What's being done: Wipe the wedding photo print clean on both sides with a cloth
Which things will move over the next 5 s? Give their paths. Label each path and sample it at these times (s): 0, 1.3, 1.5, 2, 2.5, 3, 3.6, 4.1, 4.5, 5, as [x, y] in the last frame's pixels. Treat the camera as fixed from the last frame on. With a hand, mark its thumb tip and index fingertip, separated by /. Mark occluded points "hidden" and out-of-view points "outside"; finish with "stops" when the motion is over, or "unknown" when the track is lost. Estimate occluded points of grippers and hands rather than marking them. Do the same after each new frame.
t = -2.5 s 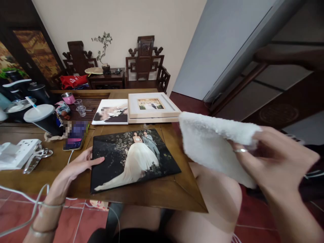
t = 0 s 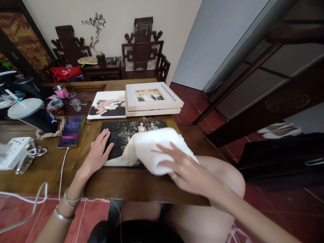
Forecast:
white fluffy cloth: [162, 150] [155, 150] [155, 159] [142, 136] [135, 130] [136, 160] [125, 137] [162, 138] [116, 122] [161, 123]
left hand: [113, 143]/[112, 132] [111, 143]/[112, 132] [111, 143]/[112, 132] [109, 142]/[112, 132] [109, 142]/[112, 132] [109, 142]/[112, 132] [100, 137]/[102, 125] [111, 144]/[114, 134] stops
right hand: [173, 171]/[156, 169] [159, 176]/[143, 172] [162, 185]/[144, 183] [141, 156]/[127, 151] [131, 142]/[120, 138] [136, 187]/[122, 182] [119, 156]/[107, 154] [168, 157]/[152, 154] [112, 129]/[99, 127] [164, 137]/[151, 135]

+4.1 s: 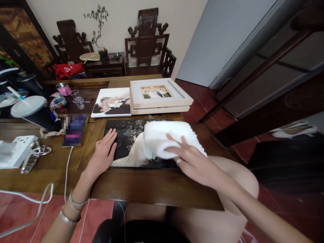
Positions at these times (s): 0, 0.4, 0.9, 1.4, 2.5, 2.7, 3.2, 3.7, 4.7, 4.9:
white fluffy cloth: [171, 138] [122, 121] [170, 122] [165, 138] [166, 120] [172, 143] [166, 123] [171, 165] [153, 143] [151, 123]
right hand: [178, 159]/[160, 155] [117, 128]/[104, 127] [173, 137]/[159, 134] [177, 154]/[165, 157] [167, 132]/[157, 131] [177, 165]/[163, 164] [167, 135]/[159, 136] [177, 192]/[162, 192] [158, 162]/[142, 160] [145, 136]/[136, 133]

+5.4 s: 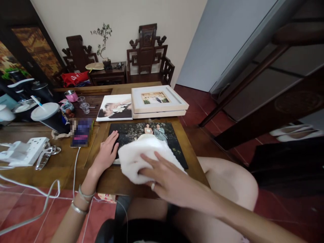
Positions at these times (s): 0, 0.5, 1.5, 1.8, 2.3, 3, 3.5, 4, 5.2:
white fluffy cloth: [148, 157] [147, 137] [151, 164] [165, 142] [161, 159] [161, 159] [139, 144] [166, 140] [135, 127]
right hand: [154, 182]/[138, 180] [141, 154]/[132, 148] [157, 191]/[140, 186] [168, 159]/[154, 155] [166, 188]/[153, 185] [164, 186]/[148, 183] [131, 162]/[122, 156] [159, 154]/[151, 148] [126, 132]/[122, 129]

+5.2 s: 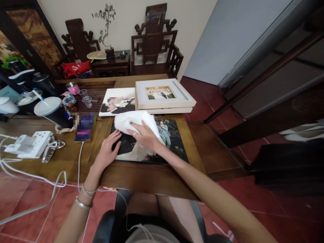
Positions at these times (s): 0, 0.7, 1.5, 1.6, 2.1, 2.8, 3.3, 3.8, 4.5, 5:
white fluffy cloth: [138, 125] [163, 147] [171, 152] [168, 136] [168, 149] [168, 125] [163, 138] [161, 152] [152, 132] [145, 133]
right hand: [128, 130]/[125, 126] [167, 166]/[161, 168] [177, 170]/[174, 174] [170, 150]/[169, 152] [172, 172]/[162, 172] [164, 139]/[158, 139] [165, 153]/[160, 156] [158, 169]/[148, 168] [144, 147]/[135, 141] [144, 147]/[134, 143]

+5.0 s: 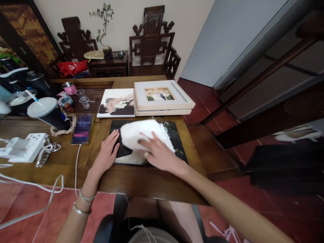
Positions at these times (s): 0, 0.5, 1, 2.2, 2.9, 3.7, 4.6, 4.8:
white fluffy cloth: [145, 136] [147, 159] [163, 133] [126, 121] [171, 146] [172, 133] [168, 133] [175, 163]
right hand: [145, 151]/[135, 146] [141, 184]/[129, 179] [158, 147]/[147, 139] [115, 127]/[112, 126] [174, 170]/[166, 173] [169, 149]/[162, 149] [166, 150]/[156, 149] [182, 186]/[170, 188]

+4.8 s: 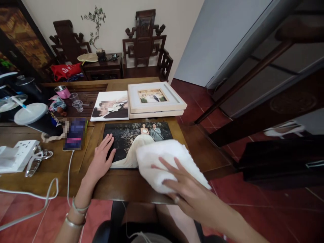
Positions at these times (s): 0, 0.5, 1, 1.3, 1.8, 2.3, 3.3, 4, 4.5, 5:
white fluffy cloth: [168, 166] [160, 126] [171, 177] [158, 139] [158, 158] [146, 129] [139, 128] [168, 143] [128, 156] [161, 137]
right hand: [176, 190]/[163, 193] [160, 137]/[151, 135] [182, 203]/[170, 208] [163, 151]/[152, 146] [154, 181]/[143, 178] [138, 136]/[134, 137] [132, 140]/[126, 136] [163, 156]/[155, 153] [122, 183]/[113, 181] [158, 150]/[149, 150]

